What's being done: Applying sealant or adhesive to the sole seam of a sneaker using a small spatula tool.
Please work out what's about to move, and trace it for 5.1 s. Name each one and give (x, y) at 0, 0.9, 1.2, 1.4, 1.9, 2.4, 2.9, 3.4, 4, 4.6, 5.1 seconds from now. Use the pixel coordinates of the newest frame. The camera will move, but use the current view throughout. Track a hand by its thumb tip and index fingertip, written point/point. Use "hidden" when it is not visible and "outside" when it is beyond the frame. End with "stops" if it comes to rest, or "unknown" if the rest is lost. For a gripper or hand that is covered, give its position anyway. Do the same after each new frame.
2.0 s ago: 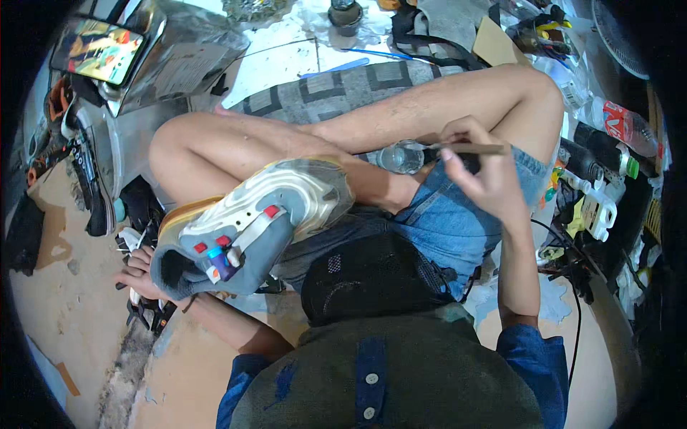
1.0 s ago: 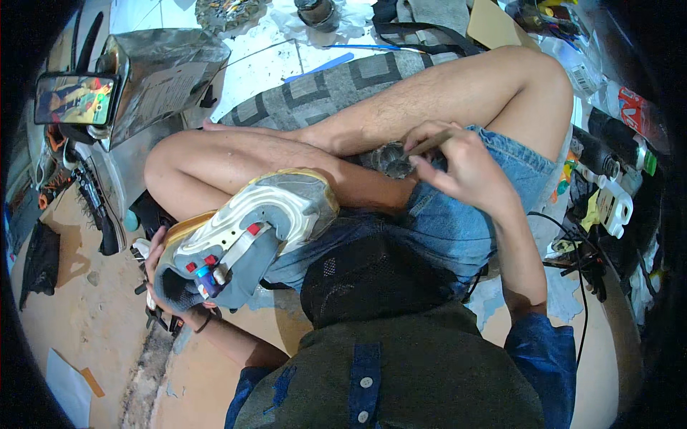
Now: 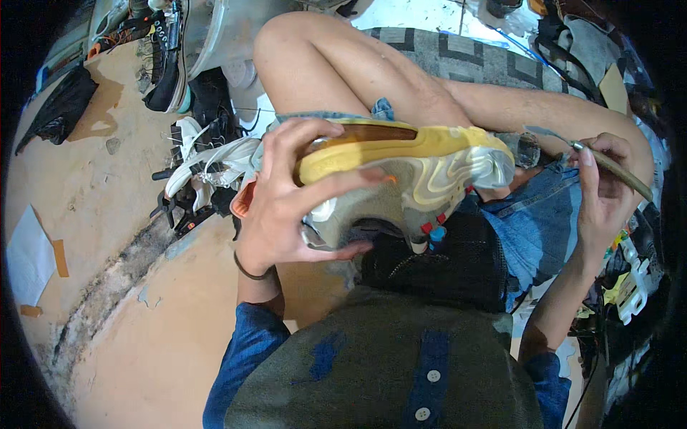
small spatula with wooden handle: (593, 157) (473, 170) (464, 172) (461, 174) (450, 186) (460, 176) (467, 175) (461, 179) (462, 176) (467, 182) (460, 185)
left hand: (362, 240)/(372, 174) (355, 199)/(372, 163) (358, 196)/(368, 161) (358, 199)/(369, 160) (362, 202)/(372, 163) unknown
right hand: (583, 150)/(585, 137) (438, 158)/(447, 151) (429, 162)/(440, 156) (424, 166)/(437, 159) (412, 173)/(422, 163) (416, 162)/(422, 162) (422, 162)/(427, 164) (416, 161)/(422, 159) (417, 164)/(427, 165) (420, 167)/(430, 168) (415, 167)/(424, 169)

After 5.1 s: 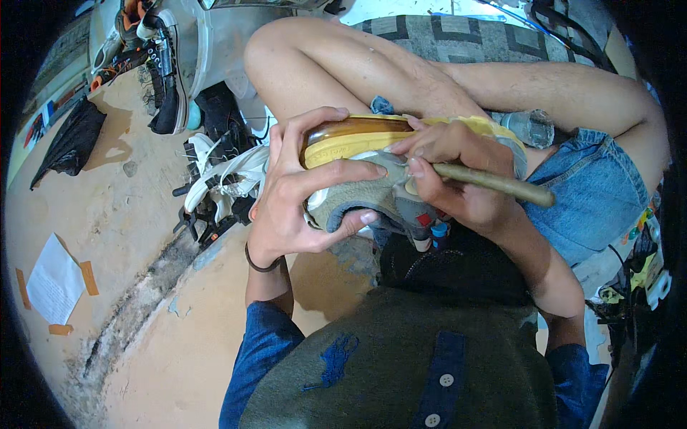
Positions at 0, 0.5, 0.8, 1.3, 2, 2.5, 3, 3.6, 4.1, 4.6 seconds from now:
grey and white sneaker with yellow sole: (395, 178) (396, 179) (395, 179) (390, 180) (395, 177) (417, 166) (422, 165) (413, 171) (415, 172) (394, 172)
small spatula with wooden handle: (467, 175) (468, 180) (468, 177) (453, 174) (465, 163) (583, 133) (548, 125) (601, 128) (606, 131) (459, 170)
left hand: (369, 221)/(375, 175) (369, 221)/(376, 175) (371, 221)/(375, 175) (367, 220)/(374, 174) (372, 220)/(379, 172) (357, 220)/(362, 172) (356, 220)/(359, 172) (355, 222)/(360, 177) (364, 205)/(374, 170) (365, 193)/(368, 162)
right hand: (418, 160)/(427, 162) (419, 165)/(433, 169) (420, 164)/(436, 168) (412, 167)/(425, 167) (419, 156)/(427, 157) (568, 130)/(571, 127) (541, 135)/(550, 132) (606, 121)/(599, 120) (590, 127)/(579, 112) (417, 163)/(430, 156)

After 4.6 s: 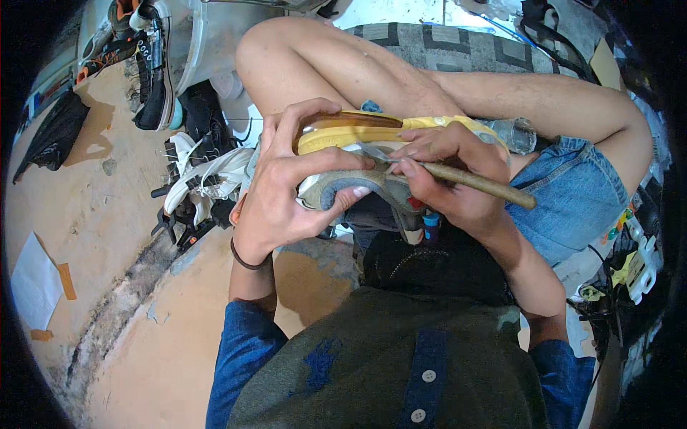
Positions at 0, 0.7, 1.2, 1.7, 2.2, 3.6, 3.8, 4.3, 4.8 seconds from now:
left hand: (353, 194)/(357, 163) (357, 198)/(359, 164) (355, 199)/(360, 159) (356, 203)/(362, 162) (360, 205)/(364, 163) (357, 212)/(355, 178) stops
right hand: (406, 165)/(419, 158) (402, 165)/(416, 160) (393, 162)/(399, 147) (401, 158)/(410, 151) (399, 156)/(410, 149) (400, 164)/(413, 161) (400, 157)/(410, 156) (398, 156)/(410, 157) (408, 157)/(420, 158)

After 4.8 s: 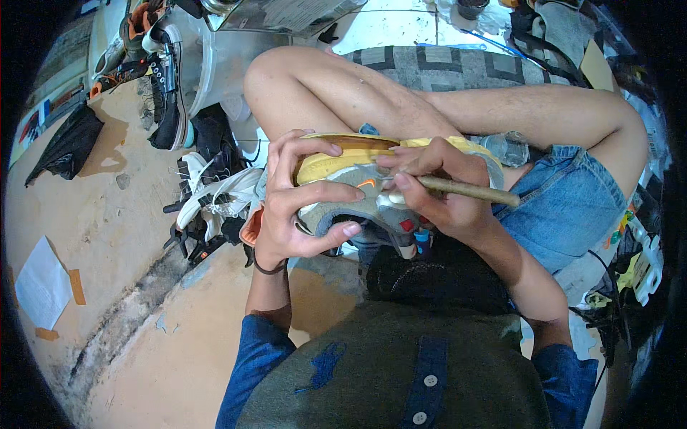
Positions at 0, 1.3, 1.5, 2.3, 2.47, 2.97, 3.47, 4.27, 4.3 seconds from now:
grey and white sneaker with yellow sole: (380, 189) (379, 189) (379, 191) (385, 189) (386, 191) (386, 192) (396, 195) (384, 201) (385, 201)
small spatula with wooden handle: (444, 186) (441, 186) (438, 191) (456, 175) (455, 181) (459, 187) (547, 130) (463, 183) (464, 183)
left hand: (356, 231)/(354, 199) (354, 230)/(355, 196) (354, 233)/(354, 199) (356, 233)/(356, 198) (355, 236)/(355, 202) (355, 237)/(358, 202) (355, 239)/(352, 208) (358, 272)/(351, 209) (355, 270)/(349, 208)
right hand: (403, 176)/(413, 177) (398, 175)/(408, 176) (397, 182)/(406, 183) (407, 171)/(416, 173) (406, 171)/(416, 176) (404, 178)/(416, 176) (523, 111)/(521, 117) (442, 208)/(429, 182) (442, 207)/(429, 182)

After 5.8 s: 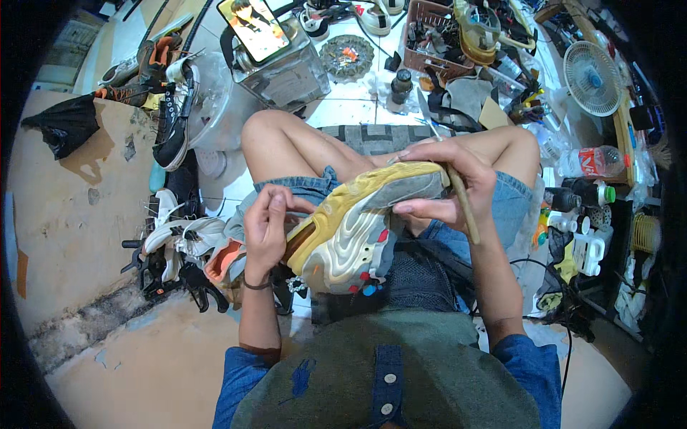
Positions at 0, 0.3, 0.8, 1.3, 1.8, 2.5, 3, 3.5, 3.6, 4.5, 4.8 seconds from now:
grey and white sneaker with yellow sole: (356, 225) (354, 194) (336, 170) (311, 185) (346, 164) (466, 201) (465, 202) (463, 207) (462, 207) (470, 208) (469, 208)
small spatula with wooden handle: (451, 172) (453, 132) (492, 78) (519, 172) (466, 201) (548, 202) (510, 193) (509, 191) (509, 192) (522, 208) (517, 205)
left hand: (284, 195)/(296, 206) (286, 167)/(297, 157) (304, 98)/(290, 70) (272, 127)/(270, 116) (267, 134)/(245, 129) (418, 179)/(412, 163) (432, 193)/(422, 170) (438, 199)/(428, 182) (438, 199)/(427, 182) (444, 213)/(431, 183) (447, 217)/(431, 187)
right hand: (396, 208)/(409, 155) (380, 170)/(399, 109) (460, 44)/(443, 24) (499, 141)/(478, 144) (458, 208)/(439, 168) (528, 191)/(527, 175) (497, 208)/(482, 192) (493, 214)/(482, 198) (493, 214)/(482, 198) (496, 228)/(491, 213) (496, 230)/(489, 215)

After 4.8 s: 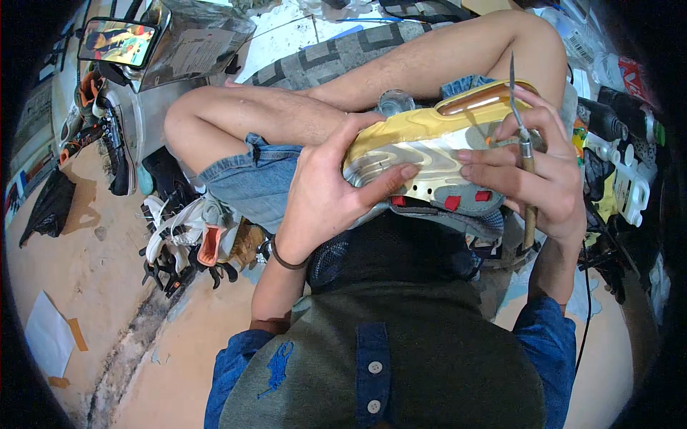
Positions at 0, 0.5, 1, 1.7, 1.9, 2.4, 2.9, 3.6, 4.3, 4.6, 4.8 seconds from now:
grey and white sneaker with yellow sole: (442, 156) (452, 145) (369, 131) (269, 90) (239, 164) (229, 189) (227, 181) (229, 188) (242, 184) (236, 173) (226, 168)
small spatula with wooden handle: (527, 153) (560, 202) (658, 222) (566, 213) (544, 212) (448, 92) (408, 101) (441, 77) (461, 86) (294, 26) (237, 60)
left hand: (409, 171)/(382, 124) (426, 145)/(420, 97) (266, 210)/(271, 98) (150, 172)/(173, 98) (137, 157)/(156, 125) (168, 143)/(201, 116) (191, 118)/(222, 99) (203, 117)/(219, 100) (200, 115)/(204, 101) (207, 107)/(208, 95) (209, 105)/(208, 94)
right hand: (485, 198)/(476, 168) (505, 207)/(509, 177) (605, 241)/(611, 190) (455, 113)/(495, 47) (520, 157)/(448, 117) (436, 93)/(444, 93) (400, 113)/(414, 105) (430, 82)/(434, 87) (453, 78)/(462, 77) (284, 32)/(286, 24) (224, 58)/(237, 55)

